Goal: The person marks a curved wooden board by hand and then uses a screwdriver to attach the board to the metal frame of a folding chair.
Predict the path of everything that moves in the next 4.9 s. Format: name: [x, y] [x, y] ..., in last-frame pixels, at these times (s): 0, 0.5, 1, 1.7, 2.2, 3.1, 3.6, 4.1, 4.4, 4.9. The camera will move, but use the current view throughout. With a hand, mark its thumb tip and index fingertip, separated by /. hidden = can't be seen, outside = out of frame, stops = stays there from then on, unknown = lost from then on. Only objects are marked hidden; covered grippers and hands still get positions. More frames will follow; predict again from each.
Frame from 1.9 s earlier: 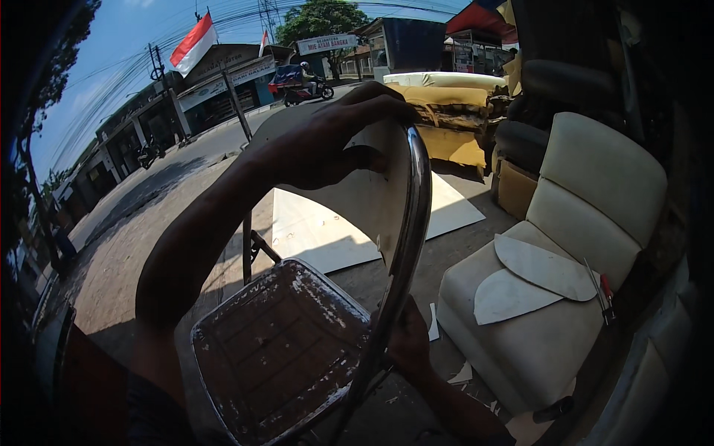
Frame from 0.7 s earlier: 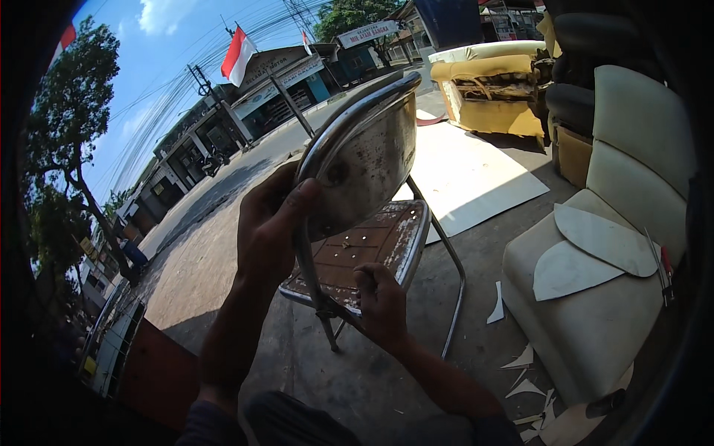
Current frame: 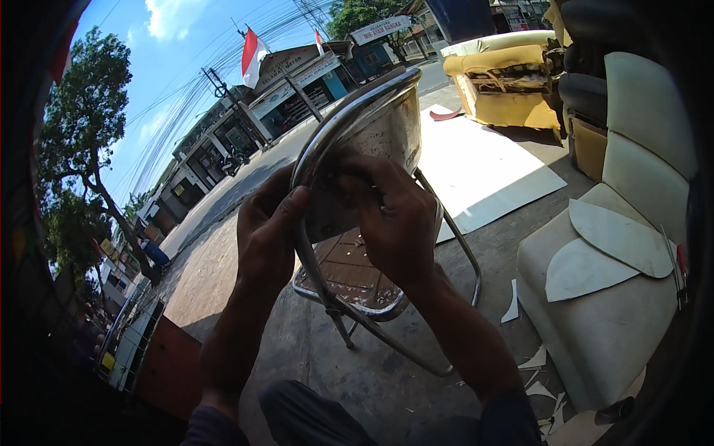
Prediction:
metal folding chair with brown seat: [351, 240] [341, 240] [387, 220] [414, 225] [424, 226] [348, 260] [345, 247] [348, 245] [347, 244] [360, 244]
curved wooden backrest board: [338, 108] [331, 127] hidden hidden hidden [333, 119] [331, 127] [330, 129] [329, 129] [333, 121]
left hand: [301, 189]/[311, 166] [311, 189]/[325, 166] [280, 178]/[291, 159] [263, 176]/[257, 155] [262, 167]/[265, 157] [302, 184]/[320, 168] [317, 189]/[330, 172] [319, 189]/[331, 171] [317, 186]/[331, 169] [310, 185]/[322, 165]
right hand: [349, 179]/[346, 164] [355, 185]/[348, 166] [331, 191]/[335, 160] [297, 176]/[308, 164] [290, 188]/[301, 172] [337, 186]/[344, 167] [352, 191]/[360, 178] [353, 188]/[365, 180] [350, 185]/[358, 177] [382, 235]/[392, 243]

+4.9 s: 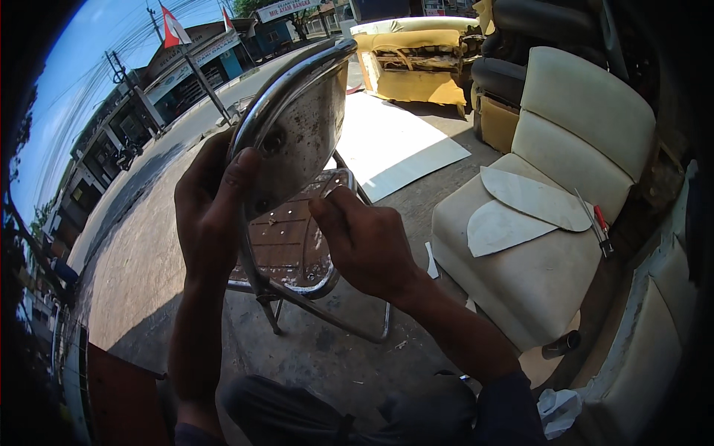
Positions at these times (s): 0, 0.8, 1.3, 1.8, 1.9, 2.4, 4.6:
metal folding chair with brown seat: [296, 217] [333, 170] [365, 133] hidden hidden hidden hidden
right hand: [319, 204]/[327, 213] [423, 403]/[442, 383] outside unknown

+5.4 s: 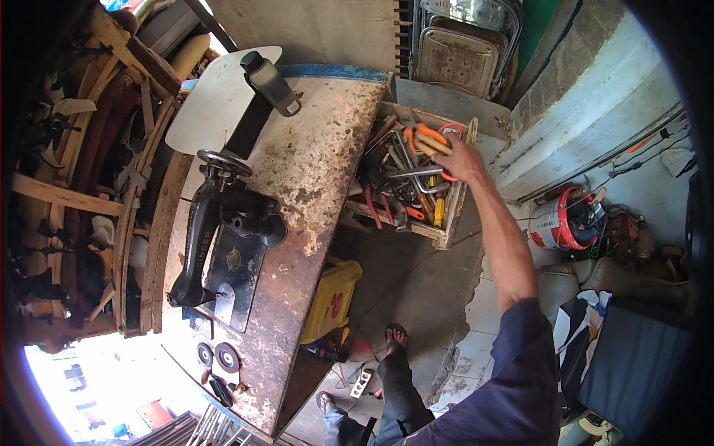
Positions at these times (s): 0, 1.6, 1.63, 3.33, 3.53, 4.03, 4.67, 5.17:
yellow-handled screwdriver: [438, 207] hidden hidden hidden hidden hidden [138, 367] [137, 372]
left hand: outside outside outside outside outside outside [139, 427]/[139, 425] [119, 383]/[116, 379]
right hand: [433, 162]/[443, 142] [435, 388]/[435, 388] [429, 396]/[429, 395] [382, 410]/[388, 396] [332, 425]/[338, 413] [253, 404]/[257, 399] [135, 378]/[137, 373] [131, 377]/[131, 373]

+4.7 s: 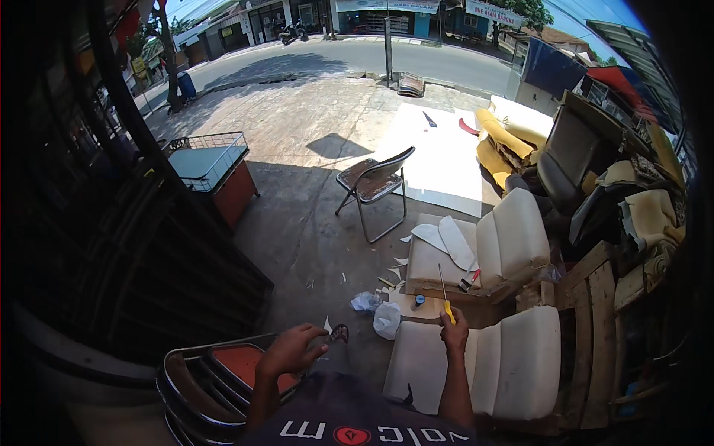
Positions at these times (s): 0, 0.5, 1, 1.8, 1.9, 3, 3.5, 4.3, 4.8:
yellow-handled screwdriver: [446, 301] [389, 237] [384, 196] [383, 192] stops
left hand: [326, 344]/[325, 329] [354, 190]/[356, 179] [375, 176]/[375, 170] stops
right hand: [442, 311]/[446, 308] [388, 243]/[395, 243] [383, 205]/[389, 197] [383, 201]/[387, 194] stops

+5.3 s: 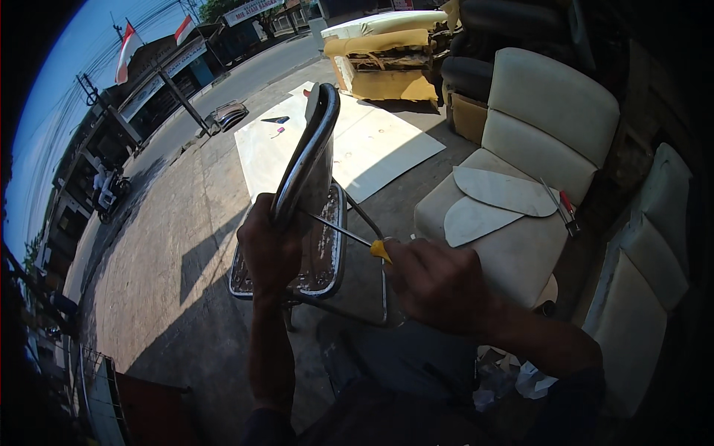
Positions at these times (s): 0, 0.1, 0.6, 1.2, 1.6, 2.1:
metal folding chair with brown seat: [312, 223] [309, 226] [304, 226] [299, 230] [294, 231] [289, 236]
yellow-handled screwdriver: [369, 244] [367, 246] [367, 244] [346, 291] [347, 294] [355, 282]
left hand: [290, 215]/[280, 208] [290, 215]/[280, 208] [293, 216]/[281, 207] [288, 247]/[282, 239] stops
right hand: [397, 269]/[396, 246] [395, 270]/[389, 245] [388, 267]/[384, 243] [358, 313]/[357, 286] [360, 316]/[359, 288] [375, 297]/[366, 270]

